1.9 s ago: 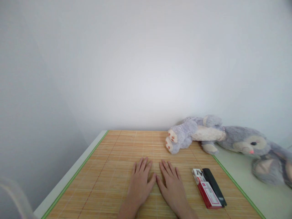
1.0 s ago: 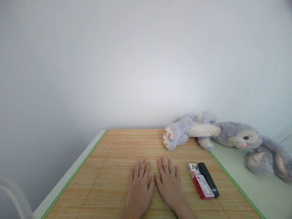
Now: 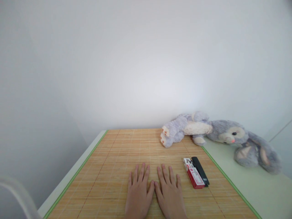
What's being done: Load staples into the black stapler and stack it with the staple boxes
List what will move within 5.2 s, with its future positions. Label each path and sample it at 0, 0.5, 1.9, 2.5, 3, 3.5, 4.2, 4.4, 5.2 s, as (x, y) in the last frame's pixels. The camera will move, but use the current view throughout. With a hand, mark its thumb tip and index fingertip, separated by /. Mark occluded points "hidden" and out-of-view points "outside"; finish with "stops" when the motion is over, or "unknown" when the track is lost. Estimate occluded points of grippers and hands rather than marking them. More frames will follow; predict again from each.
black stapler: (201, 171) (201, 171) (201, 171) (201, 171) (163, 173) (164, 176) (165, 177) (165, 177) (161, 175)
red and white staple box: (193, 179) (193, 179) (193, 179) (193, 179) (159, 188) (147, 183) (142, 187) (142, 187) (151, 203)
small white box with black picture: (188, 161) (188, 161) (188, 161) (188, 161) (156, 165) (146, 167) (147, 155) stops
pink-edged white staple box: (197, 176) (197, 176) (197, 176) (197, 176) (158, 181) (143, 182) (124, 196) (122, 195) (110, 190)
pink-edged white staple box: hidden hidden hidden hidden hidden hidden (130, 171) (130, 168) (128, 164)
left hand: (151, 183)/(150, 167) (152, 182)/(150, 167) (153, 184)/(150, 166) (198, 183)/(184, 165) (159, 173)/(156, 163) (150, 185)/(143, 168) (126, 195)/(128, 181) (127, 189)/(131, 175) (151, 209)/(151, 190)
right hand: (157, 183)/(158, 168) (156, 182)/(158, 169) (159, 184)/(161, 169) (207, 166)/(206, 158) (163, 176)/(164, 164) (162, 177)/(166, 167) (164, 179)/(168, 167) (164, 179)/(168, 167) (163, 179)/(158, 171)

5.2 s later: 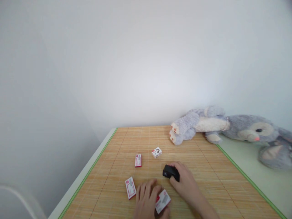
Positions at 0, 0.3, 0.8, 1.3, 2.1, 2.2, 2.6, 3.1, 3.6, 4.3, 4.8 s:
black stapler: (171, 173) (157, 176) (169, 175) stops
red and white staple box: (162, 201) (162, 200) (162, 200) (163, 195) (156, 195) (156, 196) (156, 196) (153, 196) (159, 195) stops
left hand: (162, 206)/(161, 187) (158, 205)/(157, 181) (158, 206)/(156, 180) (155, 206)/(157, 193) (153, 207)/(151, 184) (153, 207)/(150, 184) (152, 205)/(152, 188) (154, 205)/(152, 194) (153, 205)/(153, 191) (157, 202)/(156, 183) (163, 203)/(157, 181)
right hand: (173, 177)/(168, 168) (157, 179)/(153, 171) (190, 175)/(187, 168) (172, 194)/(172, 201) (156, 182)/(155, 178) (155, 179)/(154, 178) (156, 187)/(154, 188) (158, 196)/(154, 199) (164, 193)/(162, 189) (167, 206)/(160, 192) (189, 176)/(186, 172)

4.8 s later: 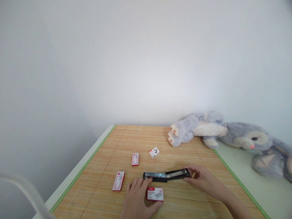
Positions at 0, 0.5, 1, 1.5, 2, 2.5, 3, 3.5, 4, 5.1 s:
black stapler: (166, 176) (152, 174) (162, 175) (173, 178) (173, 178) (156, 173) (137, 175) (125, 168) stops
red and white staple box: (155, 194) (155, 194) (126, 184) (140, 176) (142, 176) hidden hidden hidden hidden hidden
small white box with black picture: (154, 153) (154, 153) (154, 153) (154, 153) (144, 163) (143, 165) (133, 167) (123, 160) stops
pink-edged white staple box: (119, 181) (119, 181) (121, 178) hidden hidden hidden (123, 176) (113, 167) (112, 168) (112, 172)
pink-edged white staple box: (135, 159) (135, 159) (135, 159) (137, 158) (138, 159) (137, 160) (127, 163) (118, 157) stops
left hand: (158, 203)/(154, 180) (158, 205)/(155, 187) (129, 182)/(123, 172) (140, 174)/(140, 160) (141, 175)/(143, 161) (140, 174)/(142, 161) (128, 178)/(131, 165) (118, 168)/(122, 157) (118, 170)/(121, 158) (123, 174)/(125, 162)
right hand: (186, 178)/(183, 173) (152, 177)/(150, 174) (160, 175)/(159, 173) (163, 158)/(161, 146) (148, 162)/(145, 153) (156, 188)/(156, 176) (140, 193)/(139, 185) (125, 186)/(127, 169) (126, 185)/(127, 168) (154, 178)/(154, 162)

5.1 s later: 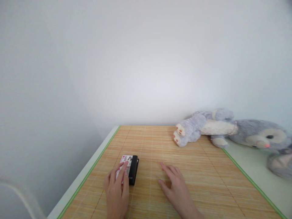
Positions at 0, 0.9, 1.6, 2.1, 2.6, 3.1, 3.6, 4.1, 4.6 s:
left hand: (129, 175)/(132, 163) (170, 184)/(166, 166) stops
right hand: (162, 180)/(160, 163) (175, 183)/(177, 167) stops

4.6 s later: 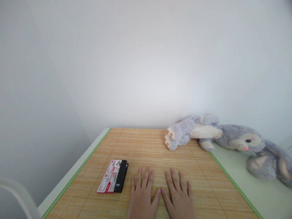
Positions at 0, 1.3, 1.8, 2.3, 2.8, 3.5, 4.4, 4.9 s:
black stapler: (121, 176) (123, 173) (155, 176) (166, 175) (169, 176) stops
red and white staple box: (111, 183) (111, 183) (111, 183) (111, 183) (113, 178) (170, 203) (159, 200) (168, 199)
right hand: (164, 189)/(166, 173) (121, 172)/(127, 161) (159, 181)/(150, 174) (175, 168)/(173, 163) (195, 181)/(190, 173) (181, 198)/(180, 204) (165, 197)/(162, 199) (180, 198)/(176, 194)

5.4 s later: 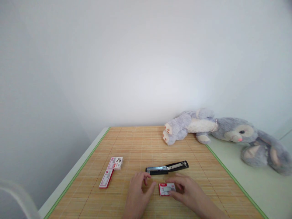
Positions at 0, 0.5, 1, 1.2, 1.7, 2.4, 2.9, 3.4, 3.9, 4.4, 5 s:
black stapler: (167, 168) (169, 175) (168, 175) (169, 176) (172, 175) (172, 175) (161, 175) (165, 175) (168, 176) (173, 176) (165, 174)
left hand: (154, 183)/(152, 176) (155, 185)/(155, 177) (155, 186)/(155, 176) (155, 185)/(155, 176) (108, 182)/(104, 174) (154, 183)/(154, 175) (156, 184)/(155, 176) (159, 183)/(159, 172) (160, 181)/(161, 178) (160, 181)/(161, 177) (155, 179)/(157, 174)
right hand: (172, 192)/(168, 187) (161, 178)/(160, 178) (162, 178)/(161, 176) (164, 181)/(162, 182) (190, 177)/(186, 160) (188, 174)/(185, 169) (161, 179)/(159, 175) (163, 177)/(162, 173) (175, 173)/(172, 167) (186, 171)/(181, 164) (164, 176)/(163, 172)

